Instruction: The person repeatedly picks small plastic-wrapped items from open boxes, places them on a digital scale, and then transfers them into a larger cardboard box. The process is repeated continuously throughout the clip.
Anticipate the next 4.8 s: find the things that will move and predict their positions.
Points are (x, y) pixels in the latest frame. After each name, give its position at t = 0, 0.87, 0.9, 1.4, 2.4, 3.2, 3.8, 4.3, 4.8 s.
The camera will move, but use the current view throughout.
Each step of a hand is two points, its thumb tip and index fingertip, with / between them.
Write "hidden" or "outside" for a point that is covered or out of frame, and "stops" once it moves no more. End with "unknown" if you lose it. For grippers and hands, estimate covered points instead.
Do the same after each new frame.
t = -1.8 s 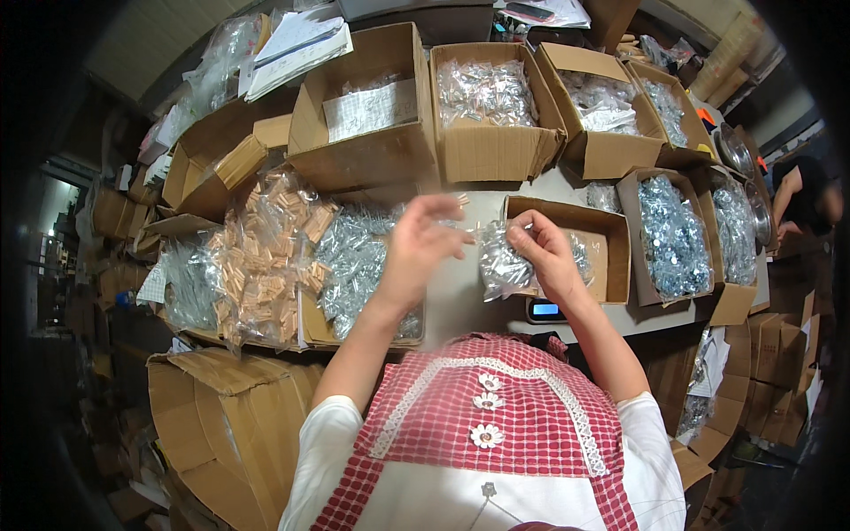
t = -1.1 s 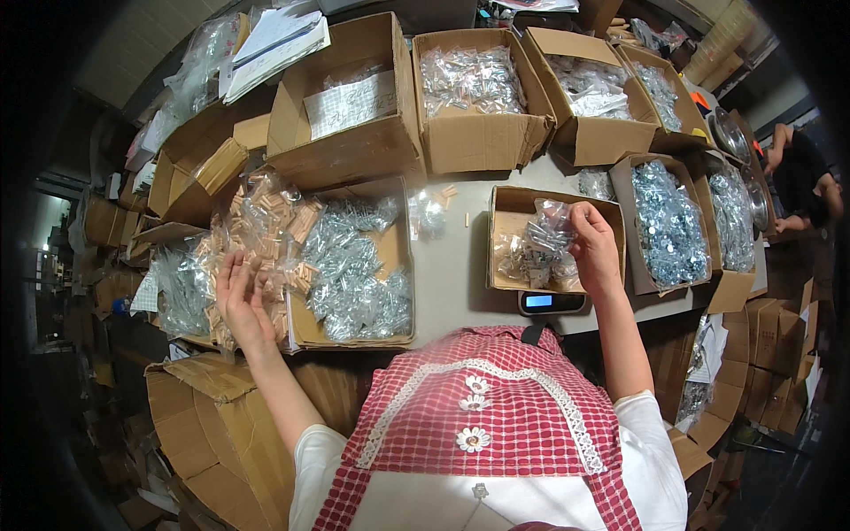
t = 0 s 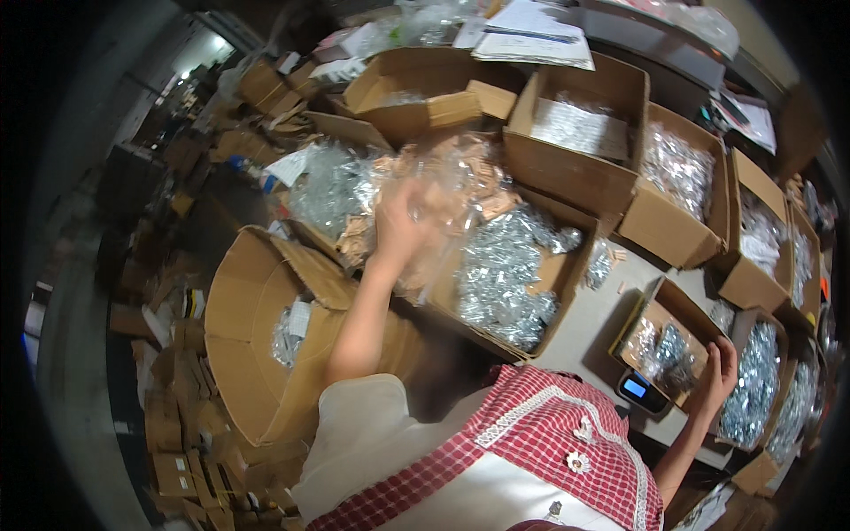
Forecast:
small bag of wooden dowels: (428, 192) (299, 159) (301, 159) (611, 220) hidden hidden hidden hidden hidden
clear bag with a long grey metal part: hidden hidden hidden hidden hidden hidden (351, 302) (667, 335) (654, 332)
left hand: (434, 212)/(425, 186) (317, 164)/(310, 161) (315, 160)/(309, 156) (627, 255)/(614, 214) (356, 323)/(359, 321) (361, 346)/(363, 358) (322, 293)/(346, 252) (659, 352)/(682, 328) (594, 310)/(602, 289)
right hand: (715, 350)/(719, 340) (734, 379)/(741, 370) (732, 380)/(739, 371) (718, 379)/(719, 368) (667, 426)/(680, 415) (649, 425)/(685, 423) (626, 427)/(663, 415) (626, 453)/(649, 425) (658, 464)/(671, 453)

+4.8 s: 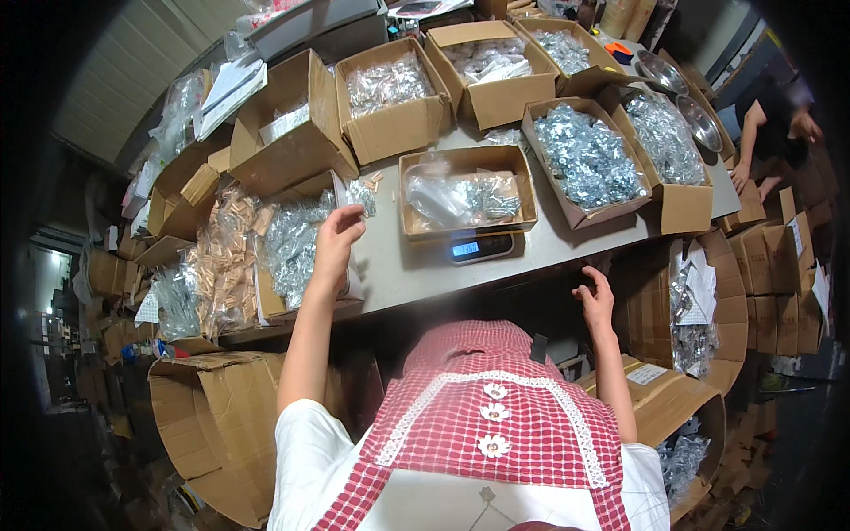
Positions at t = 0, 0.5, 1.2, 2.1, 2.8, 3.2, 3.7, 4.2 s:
shallow cardboard tray with yellow and black sides: (467, 192) (467, 192) (468, 185) (721, 116) (687, 84) (474, 177) (479, 186) (479, 186)
left hand: (362, 225)/(361, 208) (377, 239)/(374, 227) (398, 222)/(384, 189) (633, 215)/(619, 172) (630, 225)/(640, 191) (552, 291)/(578, 263) (576, 339)/(592, 341) (657, 434)/(666, 443)
right hand: (583, 289)/(585, 271) (577, 261)/(578, 245) (540, 208)/(530, 213) (722, 142)/(741, 135) (728, 140)/(722, 136) (532, 175)/(533, 166) (670, 291)/(676, 274) (666, 461)/(678, 460)

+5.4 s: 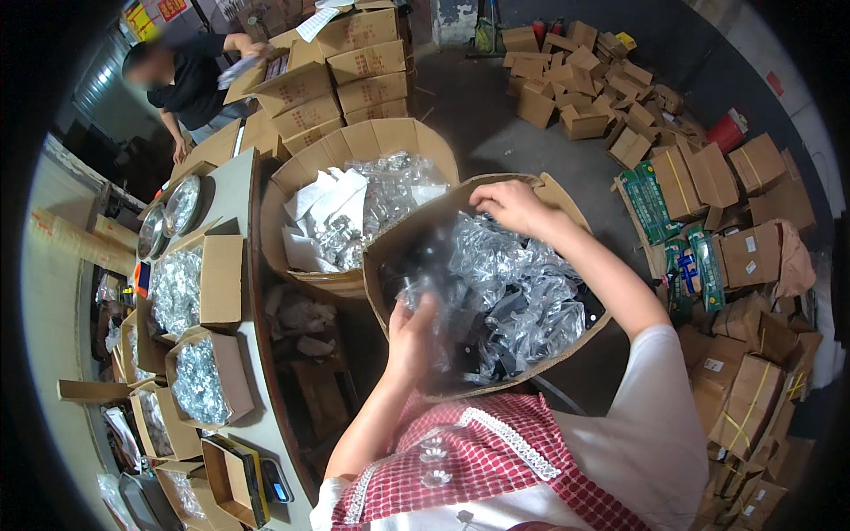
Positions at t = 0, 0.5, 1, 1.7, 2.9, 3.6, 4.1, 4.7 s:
bunch of bagged black parts: (428, 295) (411, 296) (399, 314) (406, 316) (342, 367) (228, 354) (207, 294) (172, 206)
black part in a clear bag: hidden hidden hidden (549, 171) (372, 336) hidden hidden hidden
bagged black part with a white dot: hidden hidden hidden hidden hidden (438, 237) (208, 254) (189, 200)
left hand: (429, 294)/(433, 293) (429, 301)/(417, 289) (405, 316)/(414, 295) (417, 312)/(424, 287) (342, 381)/(364, 343) (218, 362)/(227, 330) (189, 297)/(200, 274) (163, 206)/(173, 203)
right hand: (482, 205)/(473, 199) (514, 200)/(502, 181) (482, 211)/(484, 208) (531, 151)/(531, 161) (393, 368)/(389, 338) (454, 238)/(459, 232) (210, 243)/(214, 239) (196, 201)/(192, 199)

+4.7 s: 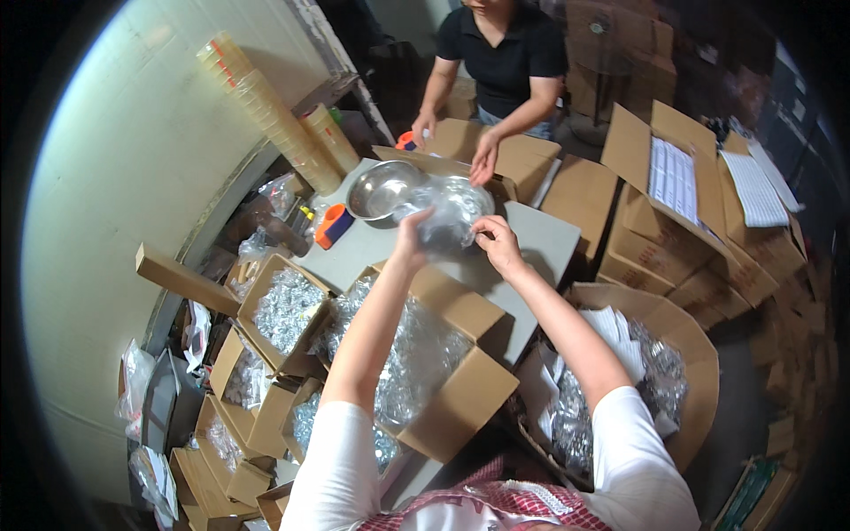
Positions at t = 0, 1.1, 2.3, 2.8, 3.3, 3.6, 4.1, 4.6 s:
small clear bag of fittings: hidden hidden hidden hidden hidden (199, 496) (210, 457) (239, 481)
left hand: (429, 205)/(443, 210) (187, 507)/(184, 500) (186, 530)/outside (177, 501)/(176, 497) (235, 512)/(234, 507) (192, 494)/(197, 494) (206, 439)/(209, 443) (239, 434)/(243, 435)
right hand: (476, 237)/(473, 231) (371, 444)/(367, 440) (404, 429)/(402, 419) (385, 440)/(387, 433) (384, 446)/(381, 441) (372, 450)/(370, 445) (367, 452)/(365, 449) (364, 459)/(359, 456)

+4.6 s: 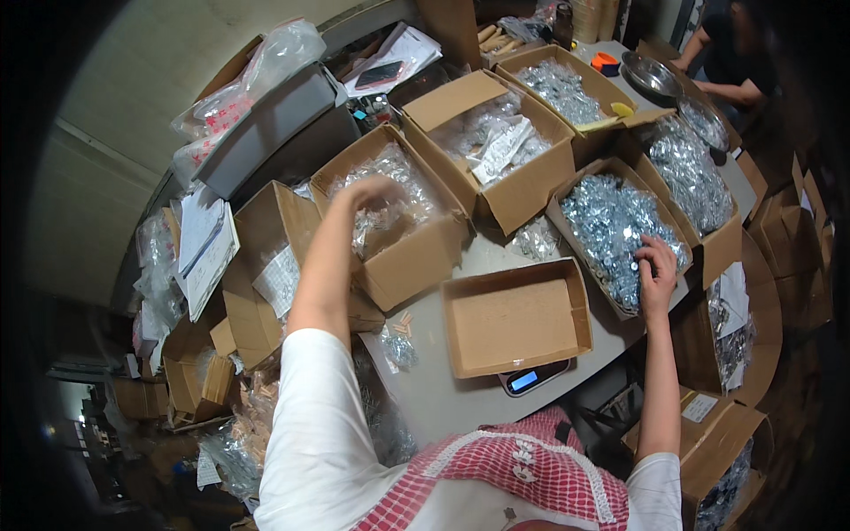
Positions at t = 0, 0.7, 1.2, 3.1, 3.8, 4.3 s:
small clear bag of fittings: (422, 250) (523, 323) (523, 323) (523, 323) hidden hidden
clear bags of small silver hardware: hidden hidden hidden (601, 260) (544, 330) (544, 330)
small bag of bluish metal cam locks: hidden hidden hidden hidden (579, 263) (508, 316)
left hand: (401, 197)/(402, 201) (519, 138)/(512, 139) (488, 125)/(488, 115) (604, 225)/(617, 228) (536, 358)/(528, 319) (374, 407)/(356, 390)
right hand: (646, 262)/(641, 257) (624, 275)/(623, 267) (666, 248)/(660, 234) (653, 222)/(643, 181) (592, 251)/(586, 251) (618, 241)/(612, 237)

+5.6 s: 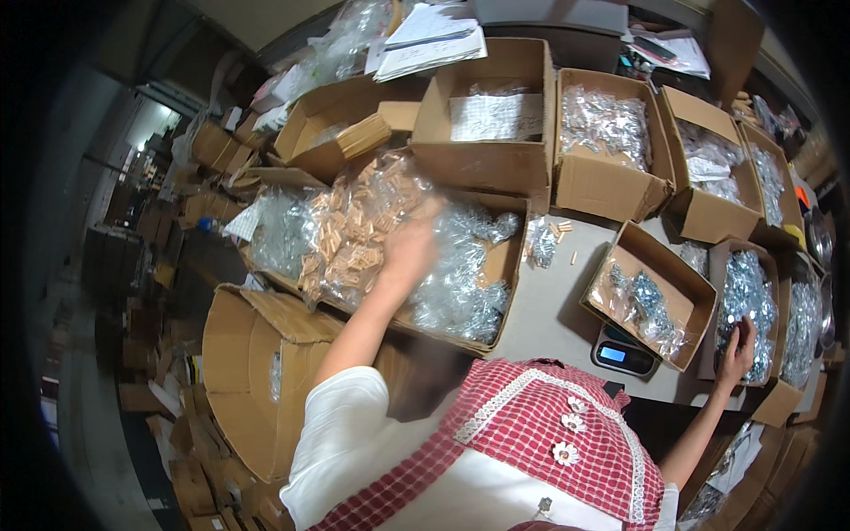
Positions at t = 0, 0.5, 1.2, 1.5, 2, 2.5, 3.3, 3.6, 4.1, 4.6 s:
small bag of wooden dowels: (425, 210) (533, 244) (687, 310) stops
clear bag of silver bolts: hidden hidden (643, 297) (682, 339) (679, 335) (652, 298) stops
small clear bag of screws: hidden hidden hidden hidden hidden hidden (290, 211) (301, 179) (638, 277) (638, 277)
left hand: (435, 239)/(426, 226) (438, 211)/(429, 206) (652, 276)/(653, 265) (677, 345)/(690, 291) (603, 299)/(623, 250) (260, 220)/(260, 206) (279, 200)/(277, 201) (271, 188)/(272, 192) (628, 259)/(621, 247) (283, 293)/(288, 282)
right hand: (740, 330)/(746, 316) (735, 325)/(740, 312) (726, 332)/(731, 318) (715, 344)/(725, 320) (693, 332)/(677, 323) (671, 302)/(680, 291) (692, 307)/(706, 284) (710, 329)/(713, 315) (734, 355)/(743, 344) (737, 357)/(747, 342)

